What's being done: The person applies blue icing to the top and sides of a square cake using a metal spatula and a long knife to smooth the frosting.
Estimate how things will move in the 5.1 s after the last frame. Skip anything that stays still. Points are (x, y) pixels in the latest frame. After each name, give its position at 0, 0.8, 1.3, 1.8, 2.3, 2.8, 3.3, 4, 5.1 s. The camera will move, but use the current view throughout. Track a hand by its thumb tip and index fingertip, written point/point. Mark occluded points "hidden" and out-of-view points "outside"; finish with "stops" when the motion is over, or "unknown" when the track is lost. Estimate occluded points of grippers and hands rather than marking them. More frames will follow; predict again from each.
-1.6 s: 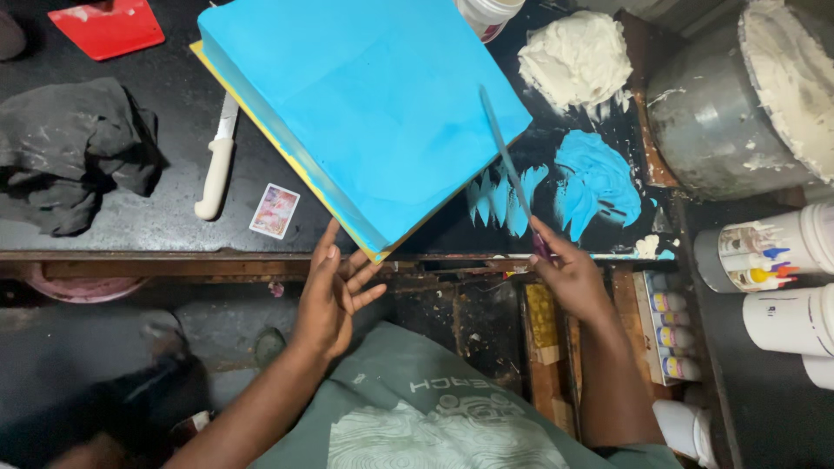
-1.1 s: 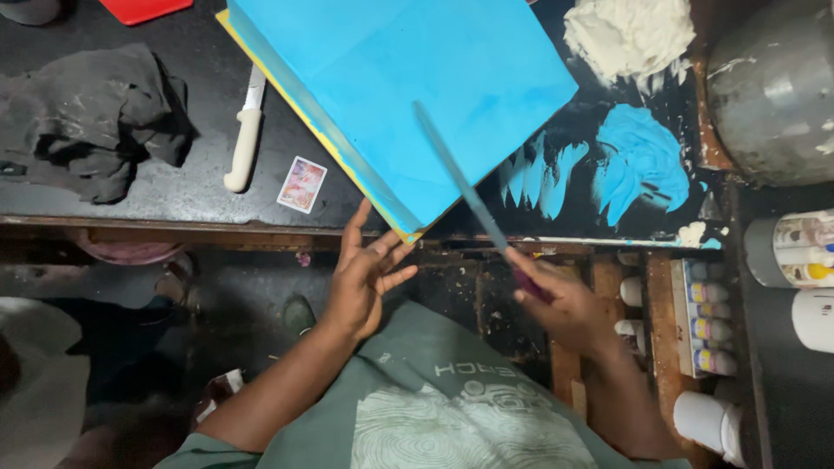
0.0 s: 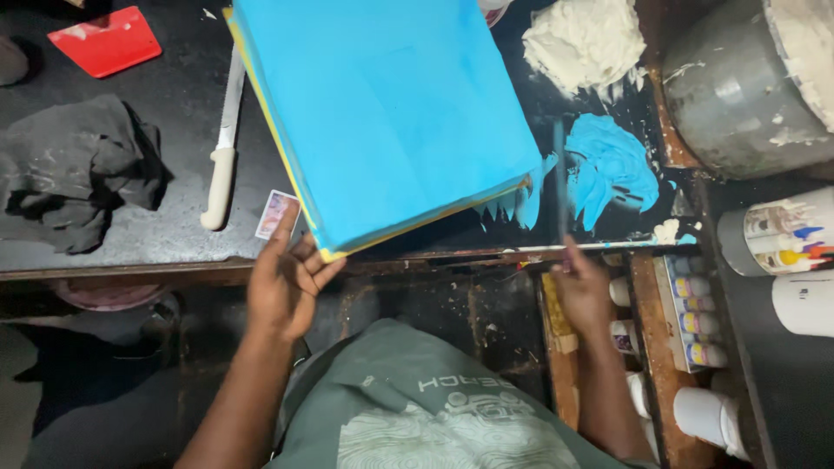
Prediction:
square blue-iced cake on yellow board: (380, 104) (385, 111) (383, 114) (382, 119) (381, 121) (383, 103) (403, 96) (401, 83) (397, 95)
metal spatula with purple handle: (563, 202) (552, 173) (498, 170) (442, 215) (593, 176) (512, 237) (458, 260) (466, 248) (563, 227)
left hand: (281, 232)/(297, 204) (343, 245)/(343, 214) (349, 248)/(348, 214) (350, 252)/(348, 215) (385, 277)/(366, 229) (253, 223)/(249, 195) (286, 235)/(297, 204) (289, 241)/(298, 209) (326, 251)/(340, 234)
right hand: (552, 268)/(565, 235) (562, 251)/(570, 212) (527, 255)/(525, 209) (492, 296)/(479, 250) (550, 275)/(555, 254) (515, 285)/(516, 258) (476, 301)/(485, 280) (484, 282)/(486, 254) (550, 264)/(551, 250)

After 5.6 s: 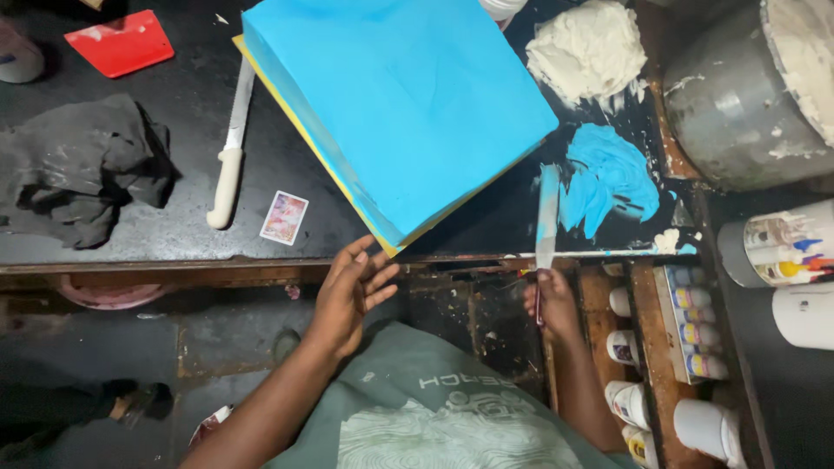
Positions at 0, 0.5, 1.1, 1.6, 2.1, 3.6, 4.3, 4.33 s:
metal spatula with purple handle: (545, 237) (568, 160) (542, 147) (494, 128) (438, 152) (549, 171) (535, 153) (534, 153)
left hand: (360, 254)/(372, 237) (361, 249)/(371, 224) (360, 251)/(371, 225) (348, 252)/(358, 227) (323, 250)/(332, 223) (237, 222)/(265, 203) (309, 243)/(332, 227) (309, 243)/(333, 227)
right hand: (541, 275)/(533, 273) (573, 233)/(583, 197) (561, 226)/(558, 182) (534, 212)/(522, 162) (503, 234)/(476, 184) (565, 255)/(570, 212) (552, 234)/(552, 189) (551, 233)/(551, 188)

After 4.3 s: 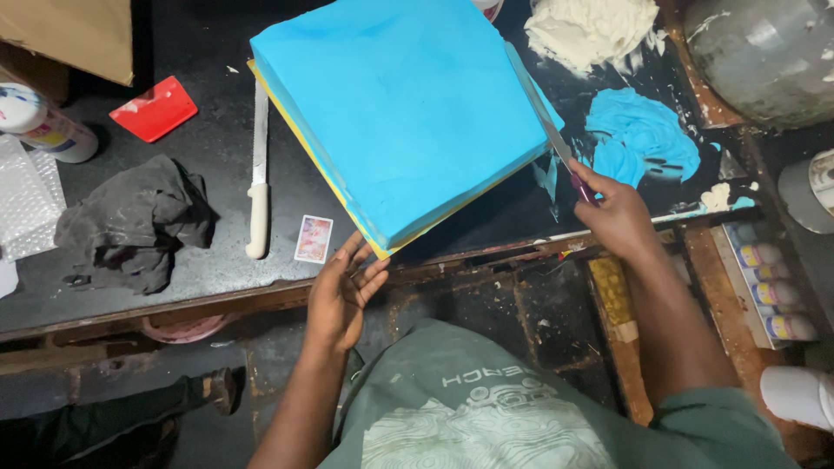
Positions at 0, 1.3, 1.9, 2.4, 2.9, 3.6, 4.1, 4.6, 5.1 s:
square blue-iced cake on yellow board: (404, 111) (403, 110) (406, 107) (406, 112) (397, 89) (387, 103) (394, 107) stops
metal spatula with purple handle: (550, 128) (439, 135) (426, 253) (523, 222) (585, 163) (575, 108) (578, 123) (564, 129) (517, 150)
left hand: (340, 253)/(362, 234) (331, 250)/(356, 232) (321, 252)/(349, 235) (352, 258)/(369, 238) (276, 207)/(285, 191) (372, 229)/(388, 215) (345, 233)/(375, 217) (344, 233)/(373, 217) (355, 234)/(382, 216)
right hand: (580, 207)/(574, 161) (511, 201)/(479, 161) (527, 294)/(490, 260) (546, 279)/(538, 244) (591, 241)/(600, 207) (605, 186)/(604, 144) (617, 199)/(610, 159) (608, 204)/(599, 164) (575, 223)/(558, 182)

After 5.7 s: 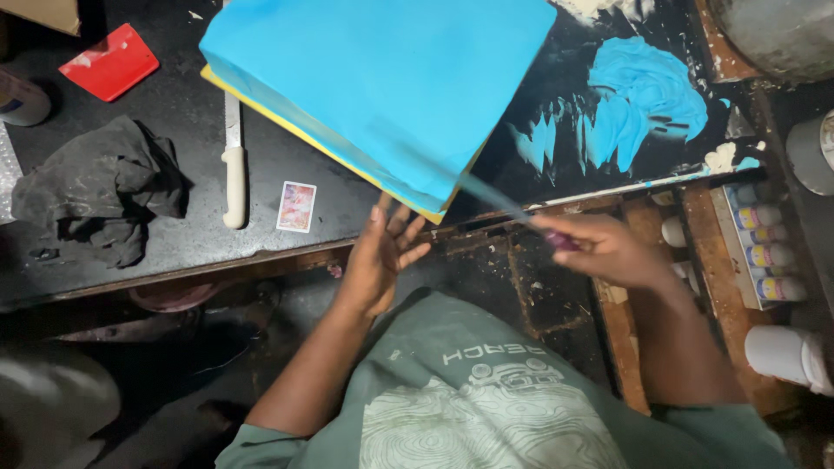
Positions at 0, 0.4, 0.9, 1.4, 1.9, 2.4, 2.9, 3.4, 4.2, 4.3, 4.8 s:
square blue-iced cake on yellow board: (378, 68) (391, 54) (387, 55) (382, 59) (377, 57) (375, 63) (372, 68) stops
metal spatula with purple handle: (480, 189) (523, 201) (582, 113) (559, 111) (523, 100) (447, 135) (518, 222) (516, 171) (553, 127) (552, 127) (524, 130)
left hand: (373, 212)/(391, 189) (274, 194)/(287, 172) (275, 205)/(302, 183) (300, 211)/(320, 183) (313, 216)/(326, 184) (330, 220)/(337, 190) (328, 225)/(360, 197) (319, 207)/(332, 186) (280, 218)/(316, 193) (281, 219)/(315, 194) (295, 219)/(325, 193)
right hand: (561, 257)/(541, 217) (543, 242)/(535, 213) (593, 203)/(601, 163) (584, 195)/(587, 153) (560, 189)/(557, 145) (507, 213)/(490, 166) (522, 251)/(505, 207) (530, 230)/(526, 199) (581, 215)/(583, 173) (580, 214)/(582, 172) (562, 219)/(559, 174)

